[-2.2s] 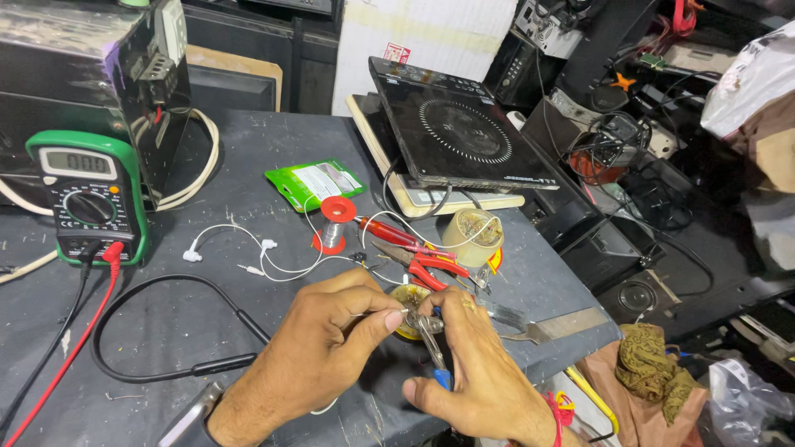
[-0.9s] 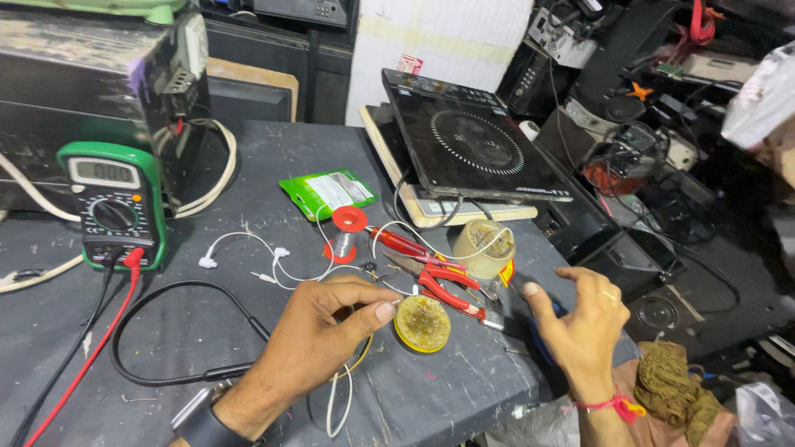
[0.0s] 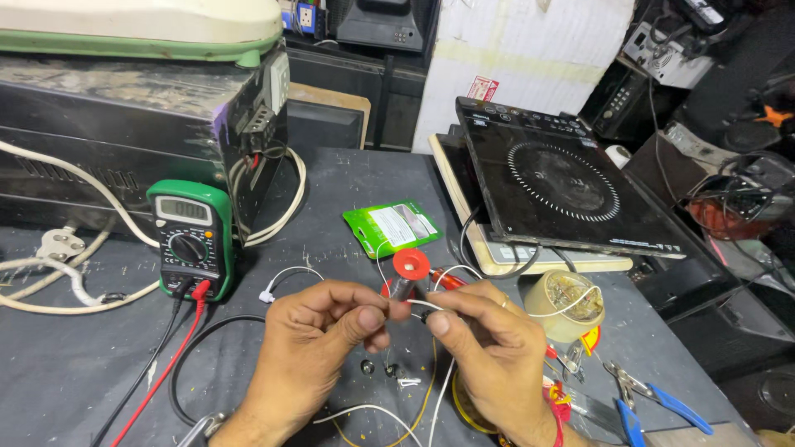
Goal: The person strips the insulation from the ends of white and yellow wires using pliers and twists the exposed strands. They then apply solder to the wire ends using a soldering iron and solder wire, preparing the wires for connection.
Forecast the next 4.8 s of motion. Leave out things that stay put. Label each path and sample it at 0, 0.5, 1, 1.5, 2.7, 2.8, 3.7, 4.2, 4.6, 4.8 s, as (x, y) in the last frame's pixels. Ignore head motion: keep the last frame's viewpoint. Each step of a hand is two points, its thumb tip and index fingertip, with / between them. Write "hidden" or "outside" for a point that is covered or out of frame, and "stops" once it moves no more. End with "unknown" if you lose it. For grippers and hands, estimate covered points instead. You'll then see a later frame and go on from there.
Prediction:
thin white wire: (424, 304) (415, 329) (412, 329) (410, 342) (415, 346) (414, 344) (415, 348) stops
left hand: (372, 313)/(384, 304) (381, 325)/(397, 312) (387, 327)/(398, 320) (391, 341)/(397, 332) (404, 353)/(409, 344) (405, 352)/(410, 344) (406, 356)/(409, 349) stops
right hand: (438, 323)/(435, 301) (426, 339)/(431, 323) (423, 340)/(429, 326) (419, 350)/(432, 337) (424, 347)/(432, 336) (424, 346)/(431, 335) (422, 353)/(431, 345) stops

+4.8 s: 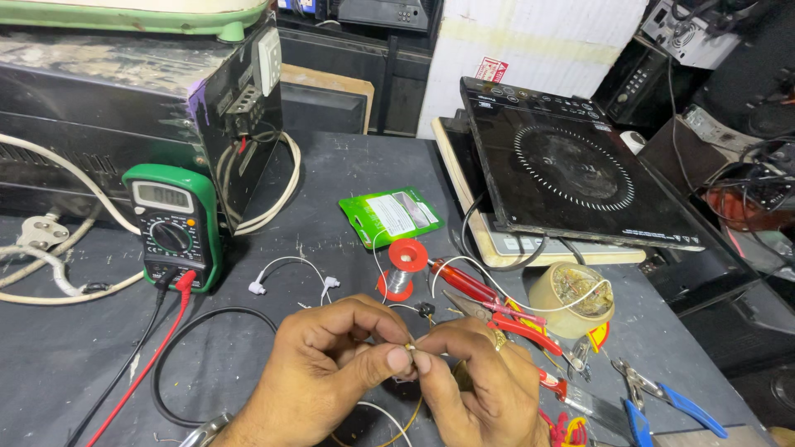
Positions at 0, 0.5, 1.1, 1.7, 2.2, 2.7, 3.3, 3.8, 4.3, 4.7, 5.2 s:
thin white wire: (410, 348) (414, 350) (416, 354) (417, 354) (416, 360) (419, 358) (425, 361) (425, 365) (420, 365) (415, 339) (420, 344)
left hand: (399, 356)/(403, 343) (400, 355)/(408, 348) (403, 360)/(404, 350) (405, 356)/(400, 345) (400, 357)/(399, 350) (400, 358)/(398, 348) (406, 368)/(401, 355) (408, 375)/(406, 355) (406, 372)/(409, 352) (396, 359)/(401, 342) (392, 347)/(393, 332)
right hand: (419, 353)/(430, 342) (422, 356)/(434, 344) (428, 356)/(430, 348) (425, 355)/(427, 352) (425, 362)/(428, 356) (426, 361)/(430, 354) (440, 364)/(436, 358) (439, 366)/(434, 361) (433, 359)/(434, 356) (427, 349)/(420, 349) (426, 352)/(409, 340)

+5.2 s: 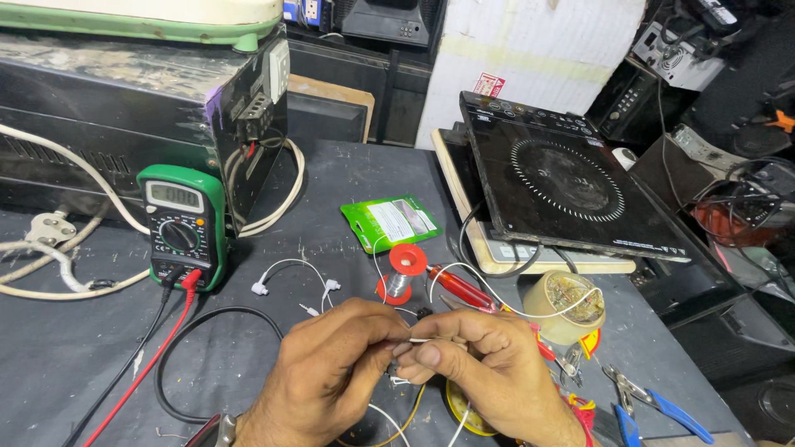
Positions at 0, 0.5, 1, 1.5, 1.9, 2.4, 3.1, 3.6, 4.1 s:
thin white wire: (419, 340) (412, 338) (416, 330) (438, 338) (438, 342) (415, 345) (435, 350) stops
left hand: (393, 342)/(395, 327) (396, 345)/(394, 327) (398, 347)/(396, 329) (400, 351)/(394, 335) (392, 360)/(395, 336) (395, 361)/(394, 339) (388, 367)/(383, 354) (385, 369)/(377, 356) (380, 374)/(367, 366)
right hand: (424, 349)/(408, 339) (428, 342)/(419, 339) (430, 334)/(422, 329) (424, 342)/(414, 339) (425, 347)/(414, 345) (433, 344)/(421, 341) (421, 356)/(422, 351) (418, 356)/(421, 350) (413, 359)/(414, 351)

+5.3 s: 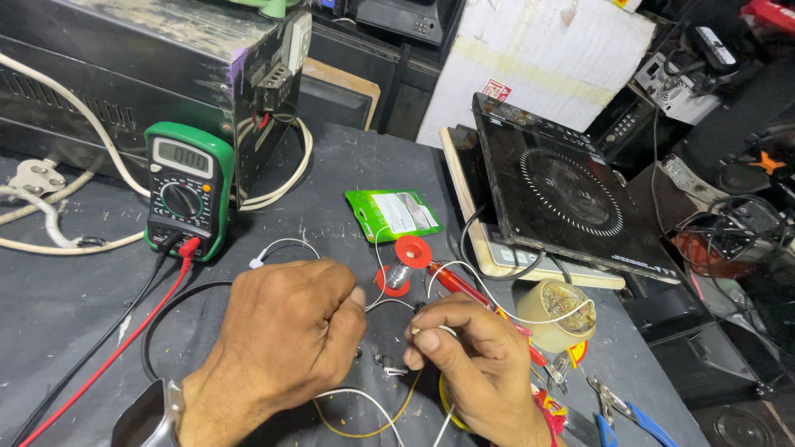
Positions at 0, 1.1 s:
thin white wire: (443, 328) (416, 328)
left hand: (362, 294)/(337, 312) (402, 343)/(400, 329)

